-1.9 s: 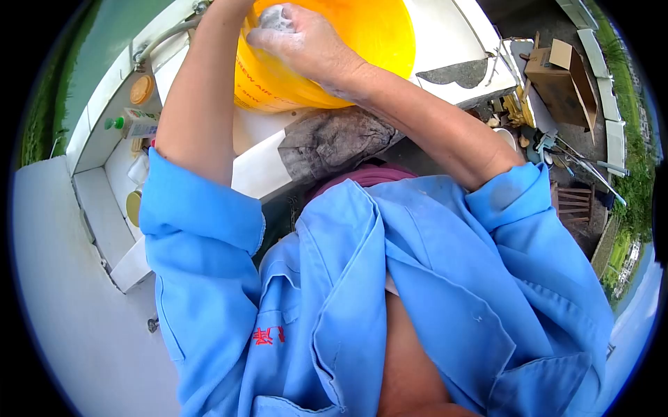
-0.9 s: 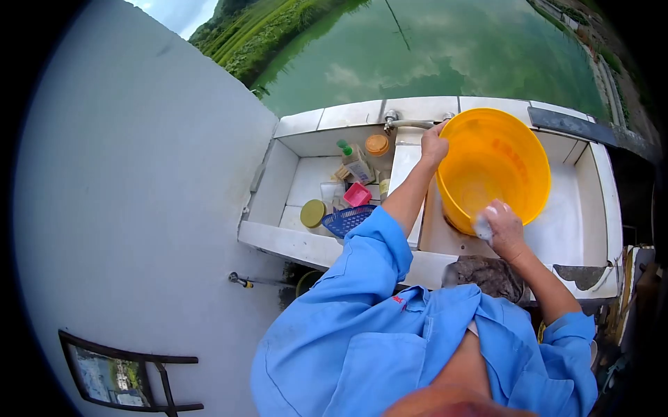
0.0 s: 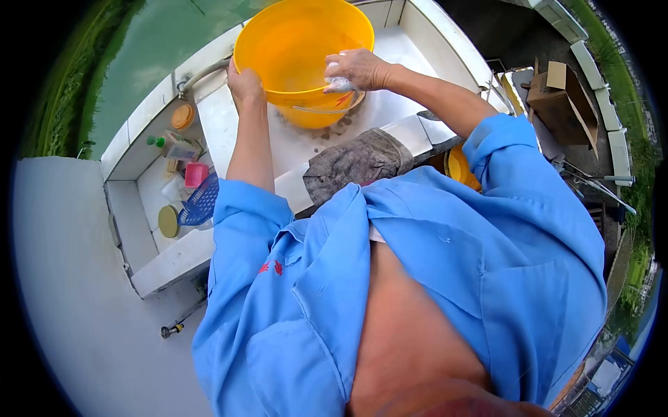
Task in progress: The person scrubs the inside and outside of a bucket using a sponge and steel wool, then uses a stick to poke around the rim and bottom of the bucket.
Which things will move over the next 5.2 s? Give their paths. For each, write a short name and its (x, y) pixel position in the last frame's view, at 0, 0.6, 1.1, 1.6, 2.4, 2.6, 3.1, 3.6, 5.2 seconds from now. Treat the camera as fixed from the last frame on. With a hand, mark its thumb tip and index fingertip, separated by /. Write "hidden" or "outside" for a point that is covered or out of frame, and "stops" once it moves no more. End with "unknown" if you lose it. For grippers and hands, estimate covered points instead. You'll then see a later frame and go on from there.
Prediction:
yellow plastic bucket: (304, 57) (332, 62) (339, 63) (351, 49) (344, 49) (347, 41) (354, 41) (342, 48) hidden
steel wool scrubber: (337, 81) (369, 95) (373, 100) (352, 84) (352, 95) (356, 85) (359, 88) (359, 74) hidden
left hand: (255, 62)/(246, 45) (274, 51)/(272, 35) (275, 55)/(273, 38) unknown
right hand: (323, 91)/(326, 79) (353, 103)/(359, 91) (357, 105)/(364, 91) (341, 88)/(354, 78) (334, 83)/(343, 72) (341, 89)/(352, 80) (346, 92)/(355, 83) (339, 82)/(351, 76) (382, 168)/(391, 168)

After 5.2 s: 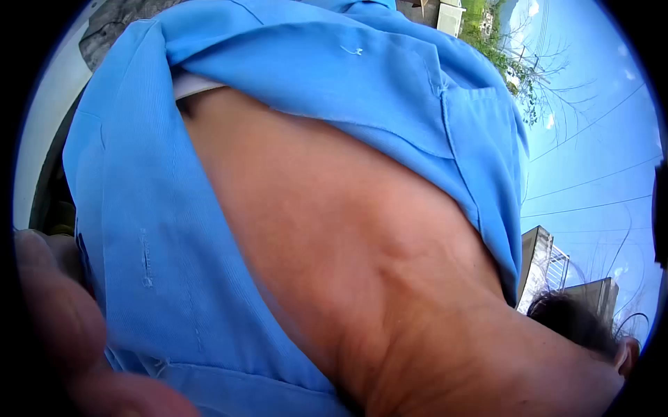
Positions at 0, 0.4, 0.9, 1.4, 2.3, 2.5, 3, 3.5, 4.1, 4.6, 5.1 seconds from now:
right hand: outside (211, 15)/(224, 11) unknown

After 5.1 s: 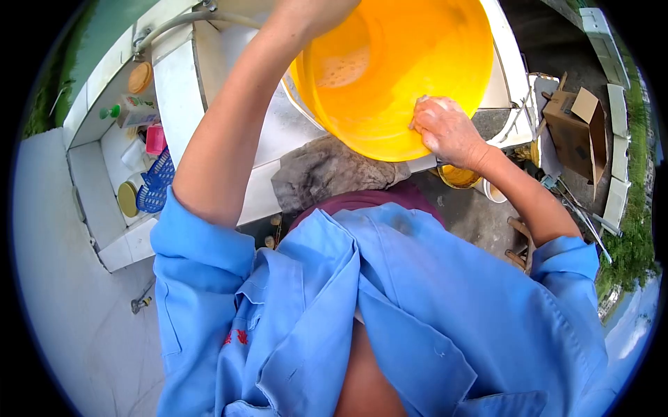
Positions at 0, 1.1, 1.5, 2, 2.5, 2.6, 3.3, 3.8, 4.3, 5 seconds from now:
yellow plastic bucket: (390, 68) (399, 19) (402, 20) (408, 25) (411, 28) (409, 27) (418, 30) (412, 30) (406, 28) (397, 36)
steel wool scrubber: (424, 103) (360, 48) hidden hidden hidden hidden (344, 41) (331, 32) (316, 29) (292, 25)
left hand: outside outside (321, 7)/outside (326, 10)/outside (330, 14)/outside (328, 14)/outside (332, 29)/outside (328, 32)/outside (322, 30)/outside (303, 69)/(300, 9)
right hand: (421, 123)/(415, 115) (353, 54)/(351, 47) (304, 24)/(298, 20) (298, 30)/(292, 24) (288, 38)/(282, 34) (311, 28)/(311, 25) (336, 47)/(335, 47) (323, 35)/(319, 33) (305, 22)/(298, 18) (276, 28)/(273, 23)

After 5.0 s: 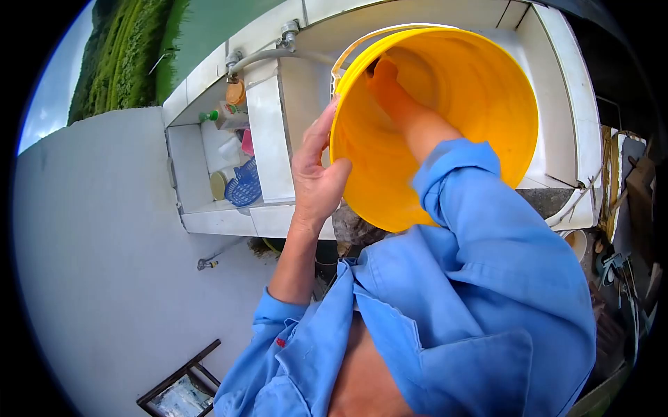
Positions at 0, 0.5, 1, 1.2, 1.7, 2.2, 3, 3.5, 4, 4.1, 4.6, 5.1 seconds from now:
yellow plastic bucket: (433, 125) (438, 129) (429, 123) (423, 117) (403, 113) (398, 107) (404, 105) (414, 115) (391, 108) (392, 108) (381, 113) (380, 110)
steel wool scrubber: (374, 68) (427, 90) hidden hidden hidden hidden hidden (368, 110) hidden hidden hidden hidden
left hand: (342, 156)/(338, 100) (348, 116)/(362, 56) (339, 136)/(339, 80) (356, 89)/(392, 43) (345, 95)/(372, 51) (330, 113)/(357, 61) (346, 102)/(373, 56) (362, 175)/(334, 133) (342, 62)/(368, 38) (348, 58)/(365, 29) (336, 85)/(349, 49) (335, 83)/(348, 46)
right hand: (358, 70)/(356, 64) (430, 94)/(428, 89) (359, 44)/(354, 39) (338, 80)/(335, 76) (390, 96)/(390, 93) (345, 89)/(347, 85) (351, 90)/(346, 81) (366, 114)/(363, 107) (327, 128)/(323, 122) (340, 119)/(338, 115) (366, 90)/(367, 83) (322, 57)/(320, 52)

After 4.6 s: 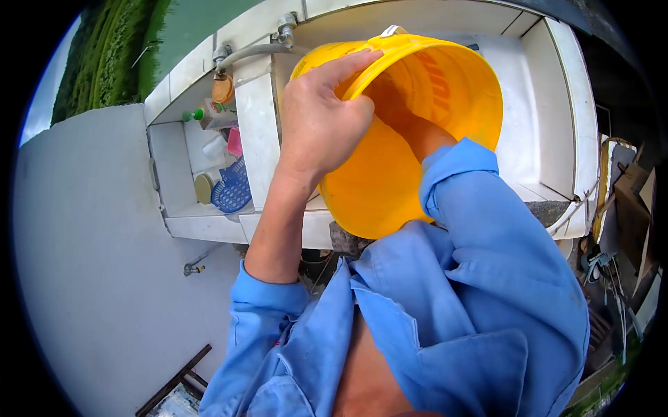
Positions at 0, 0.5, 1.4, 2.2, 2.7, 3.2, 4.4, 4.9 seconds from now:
yellow plastic bucket: (402, 130) (403, 128) (399, 132) (399, 149) (390, 153) (400, 150) (401, 124) (394, 115)
steel wool scrubber: hidden hidden hidden (395, 94) (389, 112) (383, 133) (462, 162) (503, 164)
left hand: (354, 95)/(369, 55) (355, 94)/(369, 51) (360, 95)/(372, 55) (336, 109)/(359, 70) (340, 112)/(369, 70) (362, 98)/(390, 64) (347, 73)/(363, 43) (281, 92)/(301, 41)
right hand: (364, 91)/(364, 84) (320, 55)/(318, 48) (324, 122)/(321, 113) (396, 114)/(389, 106) (397, 99)/(385, 90) (377, 133)/(365, 129) (459, 171)/(459, 161) (497, 143)/(497, 132)

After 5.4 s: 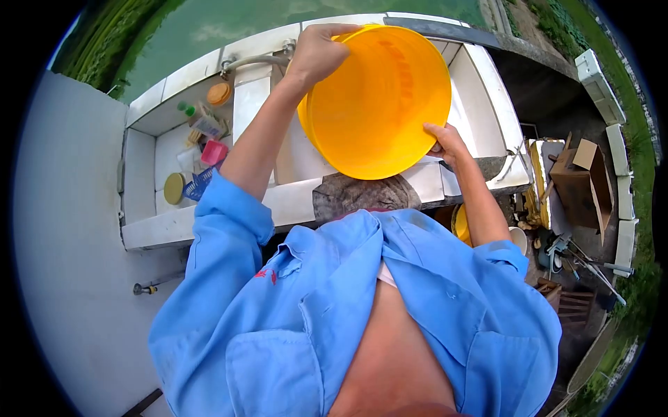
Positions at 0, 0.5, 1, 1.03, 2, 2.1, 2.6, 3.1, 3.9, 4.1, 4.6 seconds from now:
yellow plastic bucket: (376, 101) (401, 44) (391, 45) (388, 45) (356, 72) (351, 76) (360, 97) (358, 84) (370, 89) (371, 91) (370, 106)
steel wool scrubber: (435, 147) (395, 113) hidden hidden hidden hidden (415, 152) (443, 133) (414, 145) (391, 99) (306, 70)
left hand: (337, 50)/(355, 30) (429, 81)/(451, 80) (384, 99)/(417, 105) (378, 100)/(411, 103) (352, 152)/(371, 136) (339, 153)/(357, 142) (290, 160)/(284, 151) (299, 86)/(293, 87) (337, 97)/(318, 96) (338, 104)/(320, 99) (350, 134)/(329, 128)
right hand: (424, 119)/(425, 118) (399, 87)/(398, 80) (424, 74)/(422, 62) (425, 74)/(423, 62) (412, 101)/(407, 94) (403, 117)/(400, 106) (416, 157)/(409, 151) (437, 131)/(440, 127) (417, 150)/(411, 141) (389, 111)/(382, 93) (299, 68)/(303, 68)

